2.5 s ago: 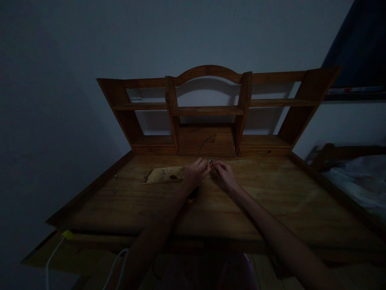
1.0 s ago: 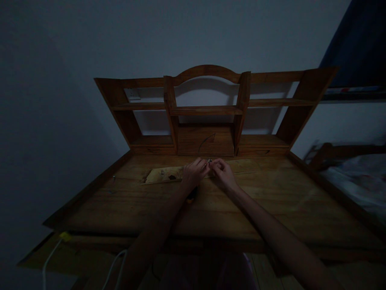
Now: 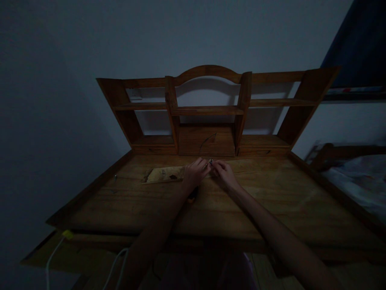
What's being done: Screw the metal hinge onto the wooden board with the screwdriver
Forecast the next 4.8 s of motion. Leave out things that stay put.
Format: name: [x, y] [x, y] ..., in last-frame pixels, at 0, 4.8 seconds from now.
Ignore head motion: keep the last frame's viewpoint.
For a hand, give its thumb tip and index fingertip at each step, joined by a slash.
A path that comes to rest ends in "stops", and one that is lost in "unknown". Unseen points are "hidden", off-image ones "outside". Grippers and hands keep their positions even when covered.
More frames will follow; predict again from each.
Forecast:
small metal hinge: [210, 162] [198, 157]
left hand: [208, 165]/[207, 166] [196, 158]/[196, 159]

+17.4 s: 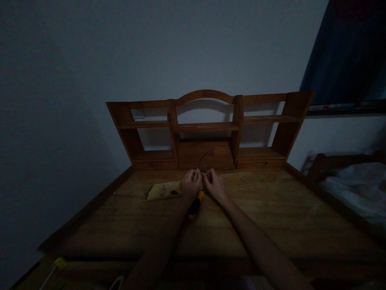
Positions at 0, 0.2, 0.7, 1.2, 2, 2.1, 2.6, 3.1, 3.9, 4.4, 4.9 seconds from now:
right hand: [205, 175]/[206, 175] [206, 175]/[206, 176] [206, 175]/[206, 175] [208, 175]/[206, 174] [208, 174]/[204, 173] [208, 174]/[205, 172] [209, 174]/[205, 171] [210, 173]/[205, 169] [213, 170]/[210, 169] [208, 171]/[208, 171] [209, 171]/[209, 170]

